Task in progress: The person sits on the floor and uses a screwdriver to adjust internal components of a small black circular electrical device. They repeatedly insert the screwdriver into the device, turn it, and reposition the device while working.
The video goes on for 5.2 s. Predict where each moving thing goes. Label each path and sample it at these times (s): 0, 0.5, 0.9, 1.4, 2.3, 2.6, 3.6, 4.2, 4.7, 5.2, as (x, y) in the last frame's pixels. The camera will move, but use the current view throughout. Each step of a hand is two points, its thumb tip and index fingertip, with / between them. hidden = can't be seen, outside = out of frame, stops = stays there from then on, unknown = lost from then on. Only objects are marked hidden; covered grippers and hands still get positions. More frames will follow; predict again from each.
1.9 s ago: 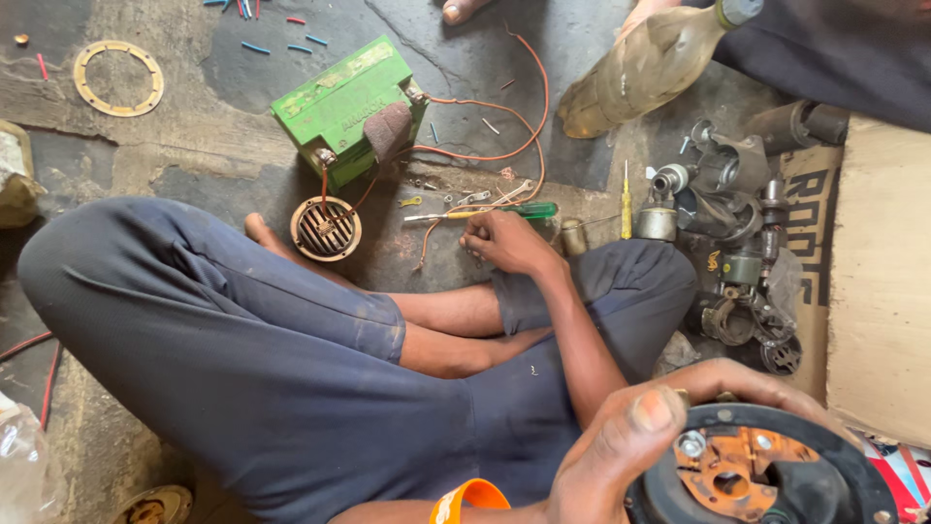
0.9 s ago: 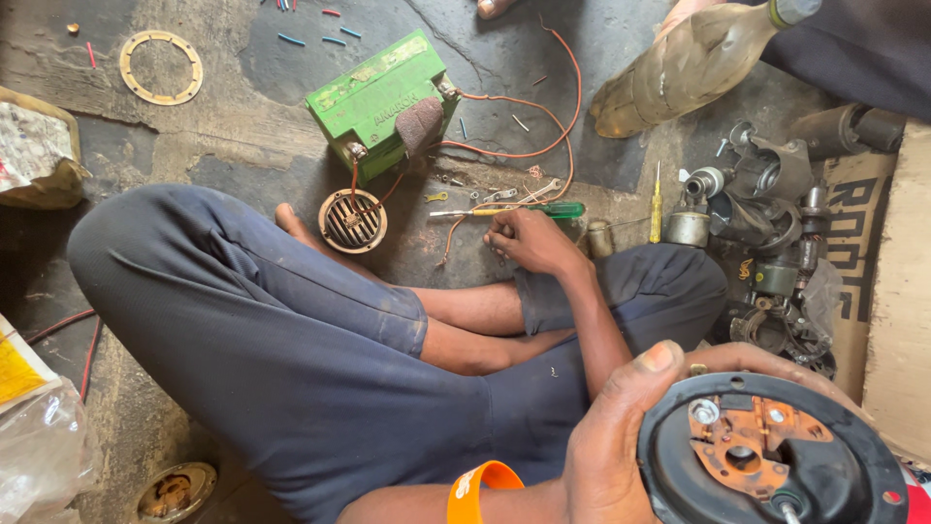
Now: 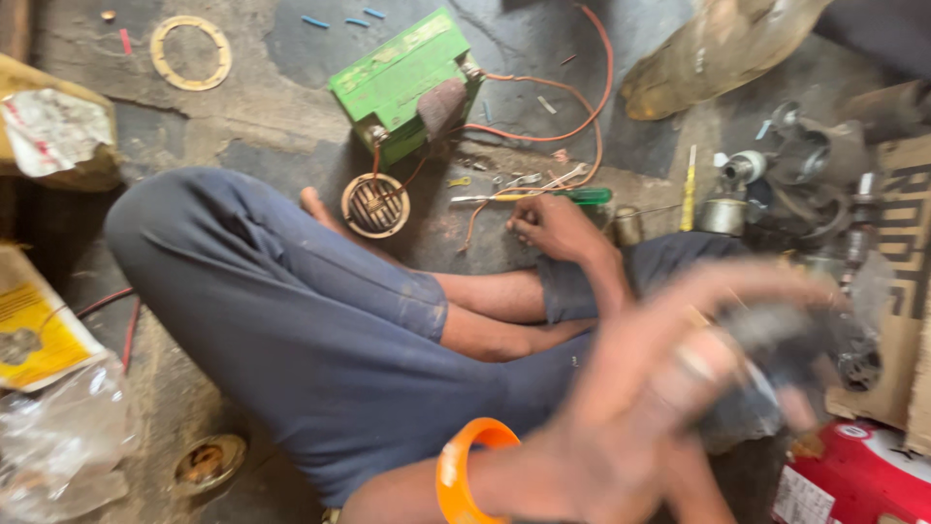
black round horn housing: (764, 371) (444, 180) (442, 208) (442, 205) (472, 211) (464, 217) (444, 212) (437, 269) (464, 245) (477, 224)
left hand: (670, 320)/(760, 320) (424, 168)/(432, 149) (418, 174)/(436, 163) (396, 185)/(418, 180) (429, 192)/(453, 189) (456, 193)/(461, 188) (426, 195)/(427, 192) (409, 246)/(417, 242) (448, 234)/(454, 226) (470, 224)/(478, 201)
right hand: (512, 225)/(517, 226) (543, 196)/(546, 198) (537, 206)/(536, 201) (498, 194)/(497, 174) (489, 201)/(489, 189) (532, 178)/(529, 171) (499, 248)/(498, 236) (488, 279)/(490, 269) (518, 239)/(513, 230) (492, 227)/(489, 212)

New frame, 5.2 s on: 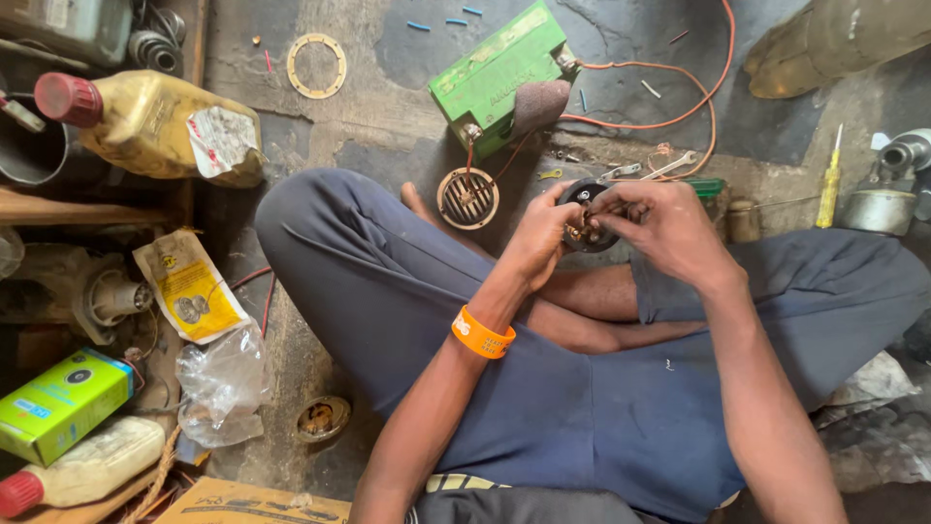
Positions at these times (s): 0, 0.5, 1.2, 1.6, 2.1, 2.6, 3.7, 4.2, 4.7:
black round horn housing: (589, 215) (590, 221) (552, 201) (535, 192) (511, 190) (529, 195) (555, 199) (562, 204) (564, 209)
small yellow insulator strip: (550, 175) (550, 175) (550, 175) (550, 175) (550, 175) hidden (591, 186) (572, 192) (575, 210)
left hand: (581, 215)/(593, 191) (587, 227)/(597, 198) (548, 203)/(547, 183) (529, 196)/(523, 172) (508, 184)/(499, 166) (500, 180)/(509, 169) (518, 172)/(541, 164) (539, 184)/(556, 185) (543, 186)/(561, 187)
right hand: (600, 222)/(598, 206) (594, 217)/(596, 197) (658, 165)/(657, 157) (648, 176)/(649, 161) (642, 171)/(641, 161) (571, 190)/(562, 167) (599, 184)/(598, 173) (587, 197)/(584, 186) (582, 204)/(575, 195)

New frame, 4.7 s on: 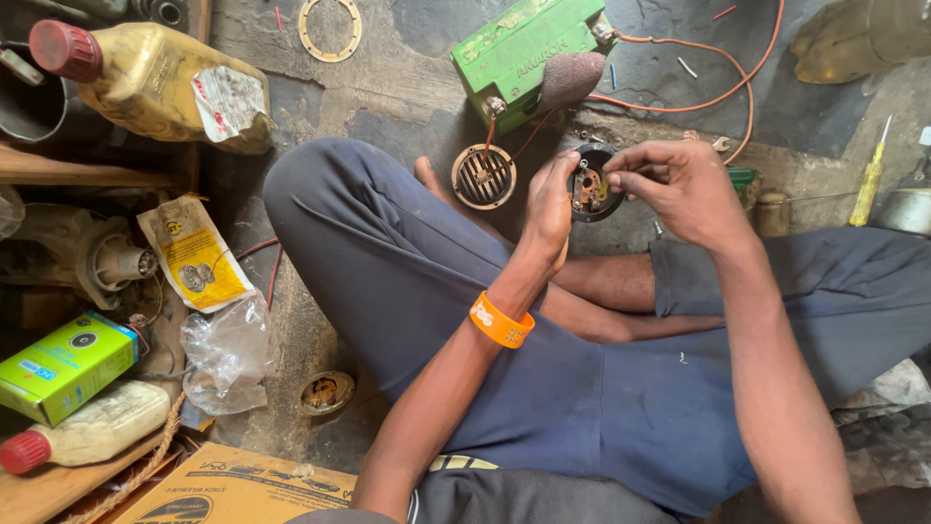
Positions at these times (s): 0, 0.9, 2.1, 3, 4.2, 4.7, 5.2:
black round horn housing: (591, 183) (597, 181) (617, 178) (594, 173) (591, 177) (598, 184) (602, 184)
small yellow insulator strip: (604, 185) (588, 198) (603, 197) (584, 193) (578, 191) (583, 195) (586, 195)
flat metal contact strip: (662, 148) (662, 148) (662, 148) (657, 156) (675, 160) (654, 182) (629, 179)
left hand: (570, 157)/(590, 159) (588, 183)/(600, 155) (606, 190)/(615, 152) (589, 166)/(590, 161) (575, 164)/(583, 168) (581, 166)/(595, 160) (584, 165)/(601, 159)
right hand: (613, 178)/(606, 169) (602, 177)/(600, 167) (666, 134)/(665, 130) (675, 156)/(677, 143) (687, 157)/(688, 123) (671, 161)/(670, 146) (647, 174)/(637, 154)

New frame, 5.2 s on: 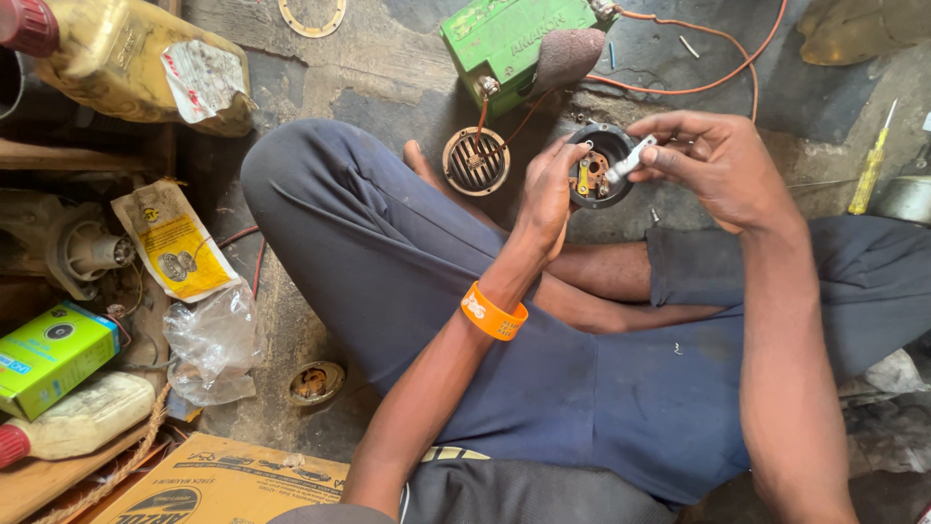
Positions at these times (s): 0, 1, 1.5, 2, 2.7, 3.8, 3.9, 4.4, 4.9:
black round horn housing: (599, 166) (605, 165) (608, 168) (604, 170) (607, 169) (630, 189) (630, 186) (642, 164) (638, 181)
flat metal contact strip: (630, 160) (612, 163) (607, 165) (604, 159) (606, 157) (623, 172) (621, 174) (639, 152) hidden
left hand: (581, 146)/(598, 139) (587, 151)/(605, 141) (594, 159)/(611, 142) (603, 168)/(614, 143) (604, 166)/(614, 135) (619, 175)/(611, 138) (619, 173)/(607, 144) (656, 194)/(637, 128) (640, 192)/(637, 166)
right hand: (648, 156)/(638, 134) (614, 169)/(616, 139) (613, 168)/(616, 146) (612, 168)/(613, 144) (612, 168)/(617, 148) (634, 163)/(629, 154) (631, 165)/(627, 159) (648, 143)/(655, 141) (643, 146)/(650, 158)

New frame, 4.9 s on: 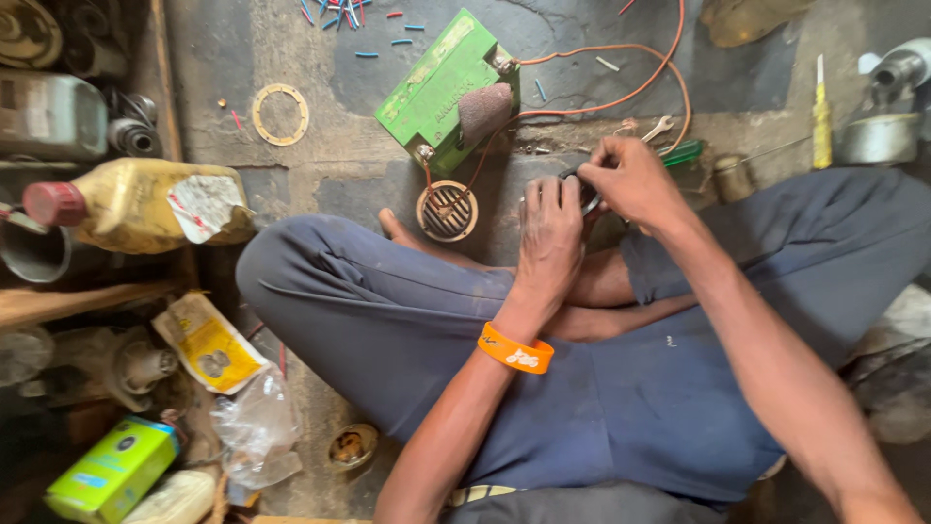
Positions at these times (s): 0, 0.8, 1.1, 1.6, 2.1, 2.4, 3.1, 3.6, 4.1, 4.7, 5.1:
black round horn housing: (585, 201) (576, 191) (568, 187) (557, 188) (556, 180) (553, 185) (581, 253) (542, 245) (557, 220) (552, 226) (547, 228)
green-handled screwdriver with yellow shaft: (631, 169) (672, 162) (679, 173) (770, 235) (747, 240) (755, 244) (768, 289) (767, 307) (774, 310) stops
left hand: (587, 210)/(576, 189) (594, 203)/(595, 176) (587, 193)/(588, 176) (570, 191)/(575, 174) (584, 194)/(577, 169) (582, 198)/(568, 176) (593, 273)/(573, 235) (579, 261)/(545, 214) (592, 240)/(572, 208) (586, 242)/(565, 206) (578, 238)/(556, 200)
right hand: (582, 168)/(593, 177) (693, 177)/(698, 127) (714, 209)/(702, 159) (810, 299)/(781, 260) (746, 314)/(749, 263) (768, 306)/(755, 272) (746, 342)/(739, 320) (753, 373)/(752, 337) (765, 387)/(765, 327) stops

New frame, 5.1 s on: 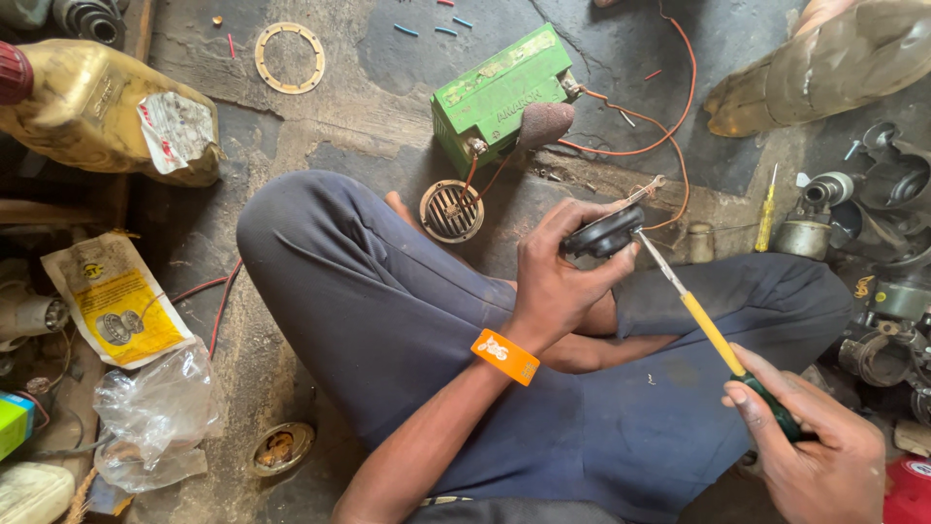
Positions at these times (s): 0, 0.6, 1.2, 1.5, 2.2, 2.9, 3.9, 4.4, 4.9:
black round horn housing: (602, 234) (598, 233) (593, 232) (592, 228) (593, 225) (620, 243) (593, 229) stops
green-handled screwdriver with yellow shaft: (719, 341) (701, 334) (677, 332) (679, 333) (668, 328) (681, 343) (714, 343) (710, 340) (708, 338)
left hand: (631, 247)/(618, 211) (622, 250)/(611, 209) (612, 245)/(603, 205) (611, 245)/(601, 203) (609, 240)/(596, 203) (623, 275)/(623, 232) (622, 251)/(616, 219) (619, 251)/(614, 217) (617, 247)/(598, 227)
right hand: (737, 393)/(742, 349) (728, 378)/(716, 367) (707, 372)/(686, 365) (695, 385)/(699, 367) (681, 372)/(683, 354) (711, 383)/(677, 376) (741, 398)/(761, 370) (737, 391)/(755, 367) (728, 380)/(747, 355)

